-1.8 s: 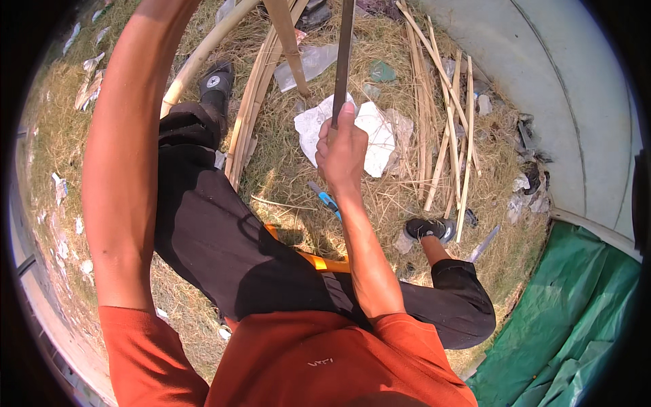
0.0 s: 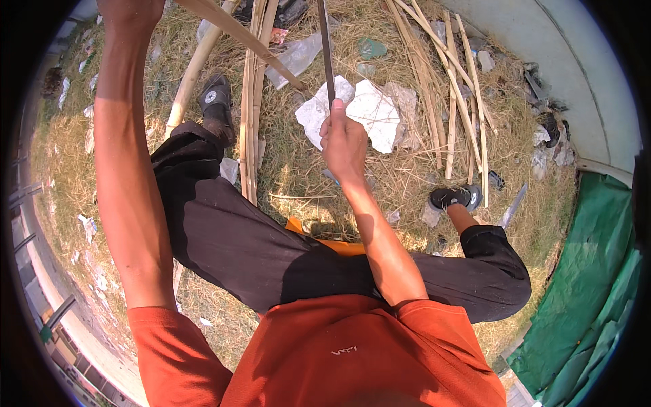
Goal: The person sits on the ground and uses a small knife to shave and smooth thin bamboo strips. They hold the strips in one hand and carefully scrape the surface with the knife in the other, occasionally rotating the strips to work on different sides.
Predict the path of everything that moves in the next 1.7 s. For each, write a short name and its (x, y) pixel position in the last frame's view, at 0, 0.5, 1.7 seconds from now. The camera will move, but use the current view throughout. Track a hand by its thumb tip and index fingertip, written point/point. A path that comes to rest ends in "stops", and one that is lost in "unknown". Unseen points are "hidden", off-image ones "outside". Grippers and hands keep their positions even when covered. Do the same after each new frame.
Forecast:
thin bamboo strip: (236, 31) (230, 28) (225, 40)
machete with wooden handle: (328, 56) (312, 62) (315, 56)
right hand: (333, 104)/(323, 138) (313, 109)/(310, 138) (324, 103)/(307, 138)

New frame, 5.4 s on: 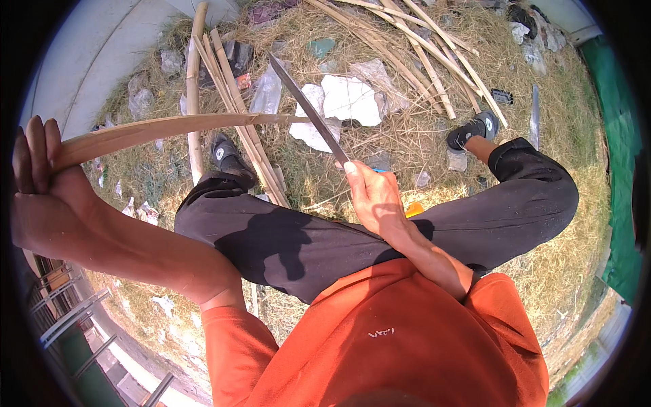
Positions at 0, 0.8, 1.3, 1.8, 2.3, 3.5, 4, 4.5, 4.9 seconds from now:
thin bamboo strip: (168, 126) (160, 139) (146, 149) (151, 148) (142, 152) (151, 148) (176, 120) (165, 136) (154, 154)
machete with wooden handle: (315, 117) (233, 125) (305, 149) (289, 136) (262, 174) (272, 148) (339, 142) (395, 142) (395, 142)
blue utility knife: (380, 170) (380, 170) (380, 170) (380, 170) (380, 170) (380, 170) (380, 170) (380, 170) (364, 184)
right hand: (349, 168)/(345, 175) (316, 171)/(317, 173) (340, 157)/(348, 167) (336, 158)/(343, 174) (324, 166)/(330, 176) (315, 163)/(325, 171) (349, 159)/(357, 164) (359, 174)/(362, 167) (374, 187)/(374, 178)

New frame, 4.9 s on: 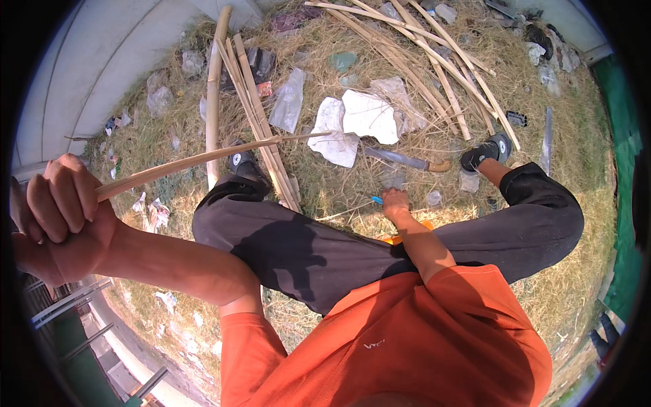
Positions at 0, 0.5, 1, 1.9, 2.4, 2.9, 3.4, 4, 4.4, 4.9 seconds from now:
thin bamboo strip: (183, 164) (188, 176) (189, 175) (227, 221) (172, 178) (97, 155) (121, 182) (120, 206) (133, 198) (111, 212)
blue utility knife: (377, 199) (316, 156) (363, 170) (315, 143) (291, 125) (285, 117) (246, 161) (273, 193) (315, 174) (257, 179)
right hand: (386, 202)/(387, 194) (318, 175)/(321, 159) (339, 164)/(342, 159) (300, 150)/(305, 151) (257, 150)/(255, 139) (296, 139)/(291, 138) (263, 205)/(270, 189) (307, 189)/(315, 183) (330, 208)/(322, 167) (276, 235)/(282, 205)

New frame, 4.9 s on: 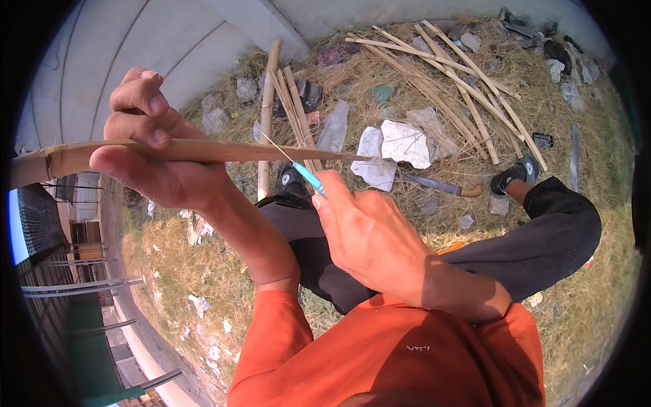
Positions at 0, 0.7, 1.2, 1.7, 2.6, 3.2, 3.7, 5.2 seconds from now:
thin bamboo strip: (214, 152) (220, 168) (226, 156) (245, 162) (215, 169) (229, 165) (239, 160) (249, 155)
blue utility knife: (306, 175) (298, 186) (327, 166) (432, 195) (397, 184) (406, 195) (328, 177) (350, 165)
left hand: (95, 187)/(162, 136) (96, 217)/(166, 155) (97, 219)/(165, 157) (97, 208)/(164, 153) (107, 259)/(154, 179) (104, 261)/(151, 189) (87, 222)/(142, 160) (86, 151)/(100, 146)
right hand: (317, 205)/(324, 186) (323, 209)/(334, 201) (338, 193)/(349, 190) (429, 194)/(434, 190) (400, 199)/(406, 199) (395, 205)/(402, 205) (341, 194)/(351, 193) (361, 176)/(366, 184)

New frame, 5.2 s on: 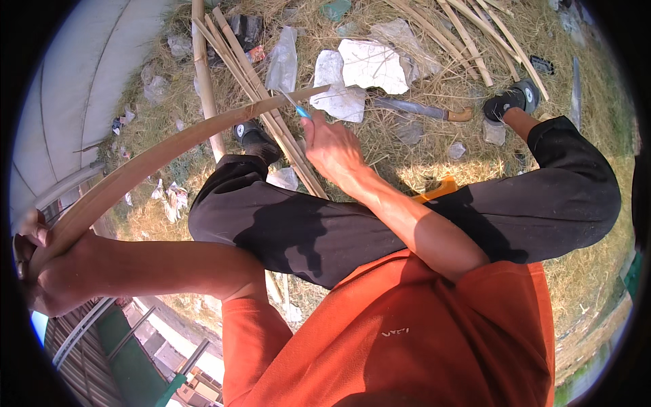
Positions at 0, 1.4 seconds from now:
blue utility knife: (301, 111) (281, 113)
right hand: (317, 124)/(327, 129) (295, 124)/(307, 125)

